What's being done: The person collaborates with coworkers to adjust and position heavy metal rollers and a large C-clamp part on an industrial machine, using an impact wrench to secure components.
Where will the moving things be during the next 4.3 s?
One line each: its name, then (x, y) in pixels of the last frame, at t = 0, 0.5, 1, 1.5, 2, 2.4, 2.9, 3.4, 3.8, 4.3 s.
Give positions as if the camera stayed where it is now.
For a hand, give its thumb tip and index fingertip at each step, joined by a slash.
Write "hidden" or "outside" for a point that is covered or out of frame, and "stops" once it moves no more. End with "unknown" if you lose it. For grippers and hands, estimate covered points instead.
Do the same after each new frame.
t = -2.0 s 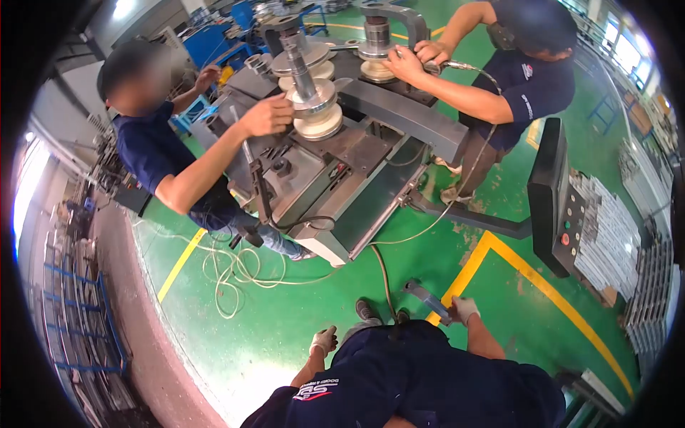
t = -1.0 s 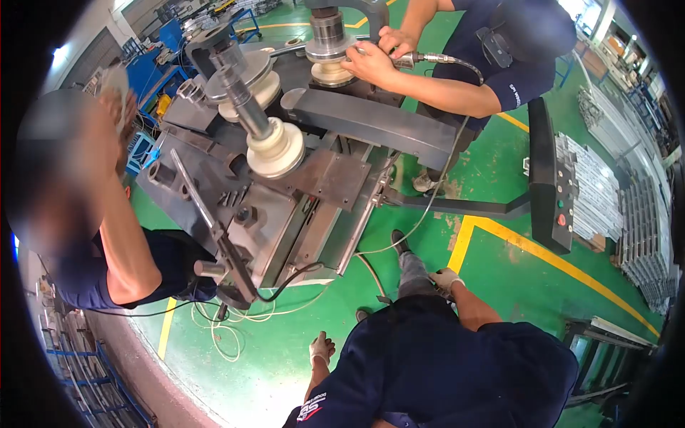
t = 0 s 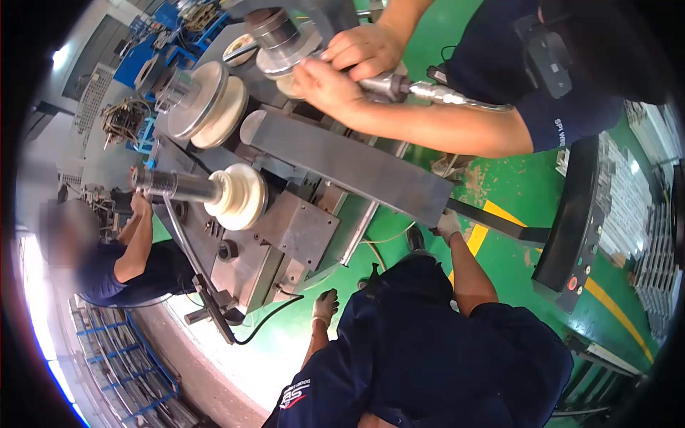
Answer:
left hand: (335, 290)/(335, 291) (341, 318)/(341, 321) (342, 288)/(343, 285) (346, 302)/(344, 302) (343, 322)/(347, 326) (340, 325)/(346, 326) (305, 317)/(308, 317) (304, 309)/(305, 303) (300, 328)/(306, 314) (260, 286)/(244, 271)
right hand: (432, 208)/(430, 215) (450, 188)/(449, 183) (445, 157)/(438, 157) (423, 145)/(412, 145) (425, 156)/(418, 161) (428, 170)/(423, 176) (431, 295)/(438, 291) (393, 258)/(398, 260) (418, 290)/(420, 287) (323, 273)/(343, 280)

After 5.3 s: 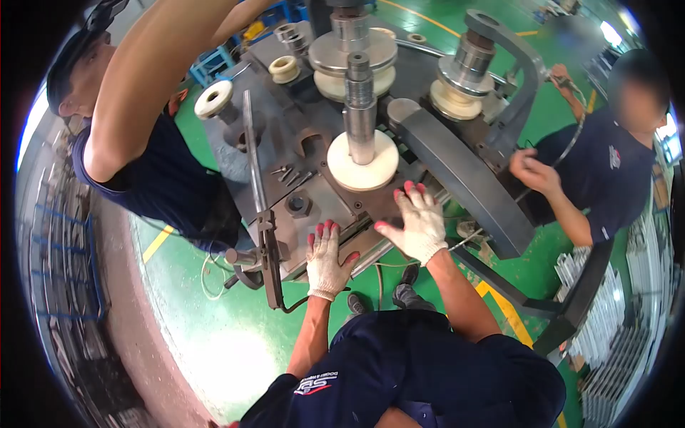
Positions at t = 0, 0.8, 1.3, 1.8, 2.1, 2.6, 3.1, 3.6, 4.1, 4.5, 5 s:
small grooved cream nylon roller: hidden (354, 98) (354, 98) (354, 98) (354, 98) (354, 98) (349, 163) (356, 156) (355, 157) (358, 157) (362, 157)
right hand: (383, 221)/(401, 191) (391, 209)/(408, 173) (388, 209)/(405, 176) (386, 210)/(405, 178) (385, 209)/(403, 179) (388, 207)/(404, 179) (355, 179)/(392, 135) (355, 178)/(390, 136) (354, 175)/(375, 133) (368, 178)/(386, 142) (388, 196)/(397, 170)

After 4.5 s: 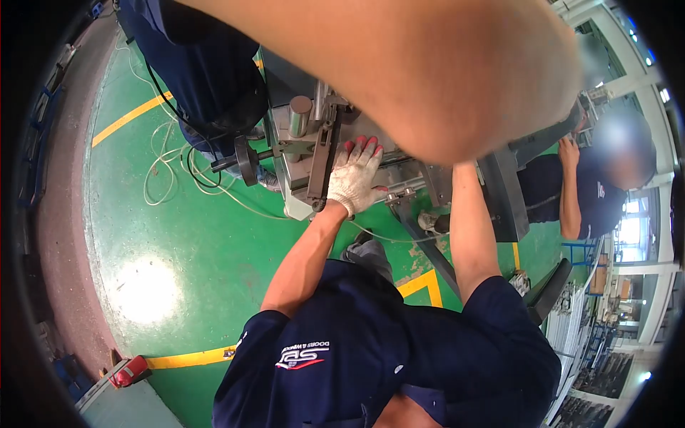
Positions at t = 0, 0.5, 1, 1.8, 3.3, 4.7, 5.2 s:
left hand: (384, 189)/(378, 146) (388, 192)/(376, 167) (388, 197)/(380, 159) (384, 193)/(383, 148) stops
right hand: (430, 119)/(457, 99) (436, 143)/(452, 126) (438, 152)/(460, 142) (441, 153)/(463, 143) (444, 151)/(461, 142) (444, 154)/(465, 146) (447, 156)/(462, 148)

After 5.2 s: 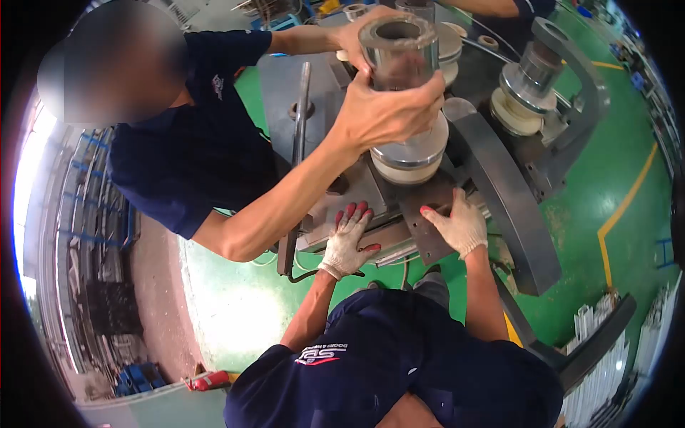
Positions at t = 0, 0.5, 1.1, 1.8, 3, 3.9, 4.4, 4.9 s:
right hand: (424, 211)/(457, 191) (427, 209)/(457, 191) (442, 241)/(472, 235) (378, 385)/(385, 386) (389, 371)/(390, 374) (373, 357)/(372, 361) (384, 359)/(381, 362) (382, 362)/(379, 365)

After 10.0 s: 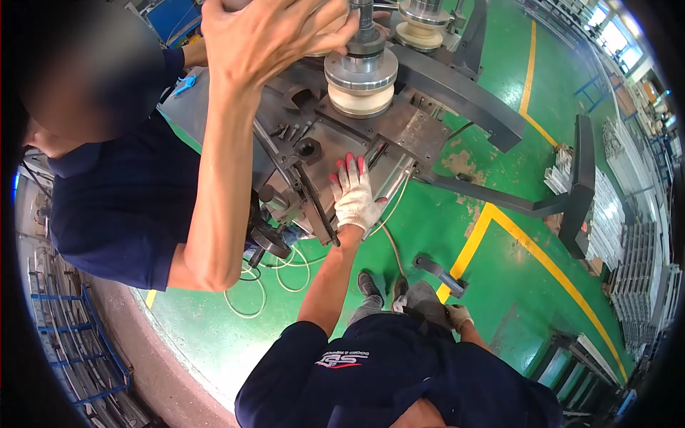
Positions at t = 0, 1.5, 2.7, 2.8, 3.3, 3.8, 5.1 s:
right hand: (447, 305)/(445, 310) (504, 290)/(502, 294) (478, 288)/(475, 294) (477, 288)/(474, 292) (475, 273)/(473, 276) (511, 181)/(505, 191) (476, 14)/(470, 7)

